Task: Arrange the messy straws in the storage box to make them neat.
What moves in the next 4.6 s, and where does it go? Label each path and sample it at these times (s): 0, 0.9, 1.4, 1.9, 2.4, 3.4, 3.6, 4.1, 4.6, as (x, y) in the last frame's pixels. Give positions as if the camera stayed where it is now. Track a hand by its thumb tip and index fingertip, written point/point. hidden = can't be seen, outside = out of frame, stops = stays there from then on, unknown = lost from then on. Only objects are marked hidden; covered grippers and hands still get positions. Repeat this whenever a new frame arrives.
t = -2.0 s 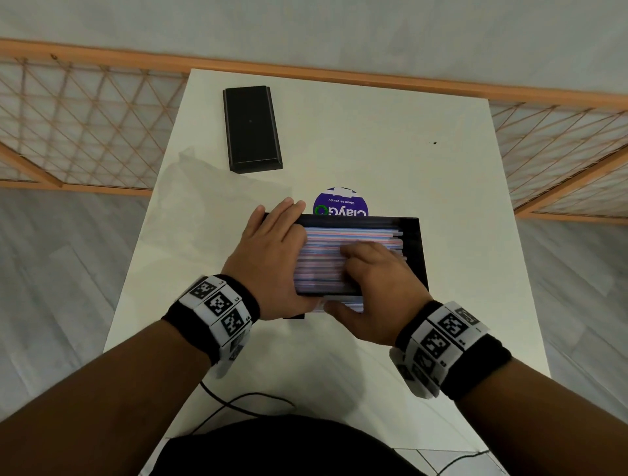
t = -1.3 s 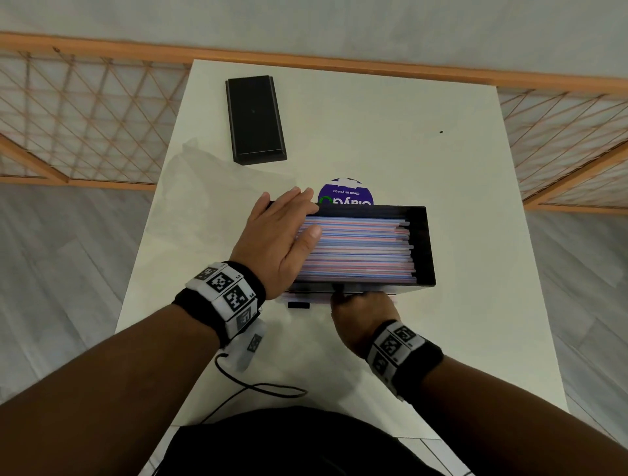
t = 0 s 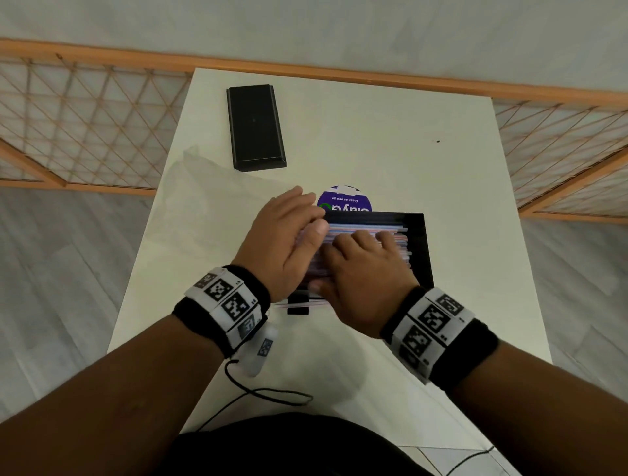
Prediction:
black storage box: (347, 253) (347, 253) (347, 253) (347, 253) (347, 253) (342, 251) (348, 251) (364, 235) (370, 194)
bunch of pink and blue straws: (343, 250) (340, 253) (345, 250) (349, 252) (350, 256) (337, 254) (345, 253) (361, 221) (362, 195)
left hand: (316, 218)/(321, 216) (264, 187)/(288, 195) (302, 214)/(309, 214) (304, 226)/(310, 228) (301, 225)/(308, 229) (273, 205)/(266, 195) (276, 200)/(285, 211) (289, 144)/(312, 194) (276, 143)/(304, 173)
right hand: (316, 279)/(339, 265) (368, 339)/(368, 333) (311, 283)/(332, 283) (319, 274)/(333, 278) (359, 346)/(358, 339) (378, 244)/(394, 240) (411, 245)/(413, 247) (445, 221)/(452, 238) (457, 178)/(454, 202)

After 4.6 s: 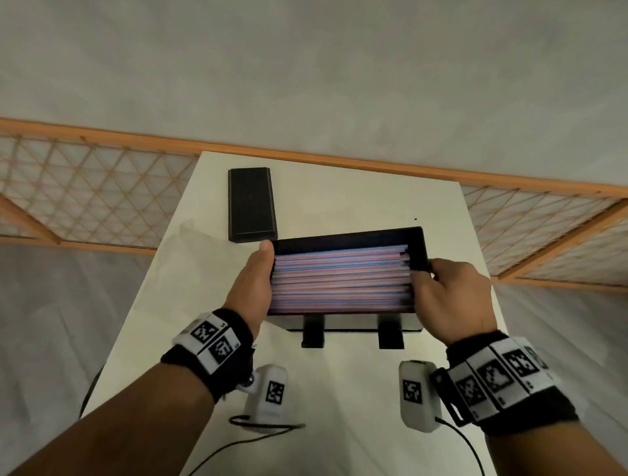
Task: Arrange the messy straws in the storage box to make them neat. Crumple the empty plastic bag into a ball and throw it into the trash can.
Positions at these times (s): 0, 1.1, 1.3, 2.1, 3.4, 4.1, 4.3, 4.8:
black storage box: (348, 280) (331, 303) stops
bunch of pink and blue straws: (341, 281) (331, 302) (331, 302) (330, 302) (325, 304) stops
clear plastic bag: (206, 267) (206, 267) (206, 267) (206, 267) (208, 270) (206, 279) (221, 224) (359, 218)
left hand: (265, 235)/(291, 256) (321, 257)/(321, 295) (325, 262)/(322, 304) (326, 262)/(322, 312) (229, 306)/(213, 267) (219, 297)/(214, 309) (225, 237)/(230, 247) (334, 234)/(350, 203)
right hand: (423, 270)/(424, 288) (336, 287)/(339, 300) (335, 289)/(340, 305) (341, 291)/(338, 296) (390, 231)/(380, 235) (337, 267)/(333, 263) (338, 273)/(323, 225) (371, 232)/(366, 221)

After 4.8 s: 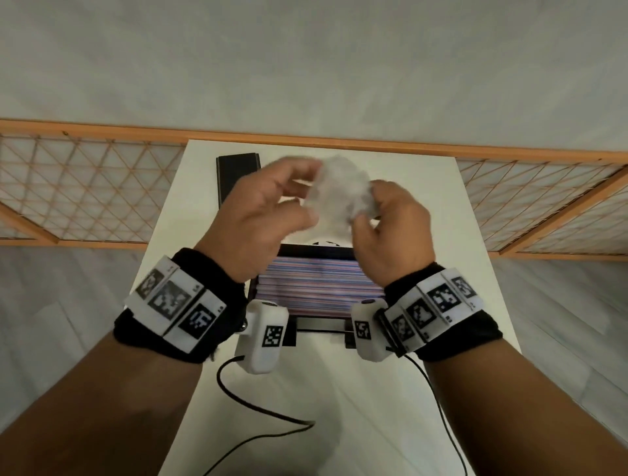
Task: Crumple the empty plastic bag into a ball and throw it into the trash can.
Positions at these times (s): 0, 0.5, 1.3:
clear plastic bag: (339, 194) (313, 225) (321, 270)
left hand: (314, 213)/(331, 180) (340, 240)/(312, 225) (310, 269)/(300, 279)
right hand: (357, 210)/(352, 200) (327, 228)/(325, 225) (302, 277)/(312, 240)

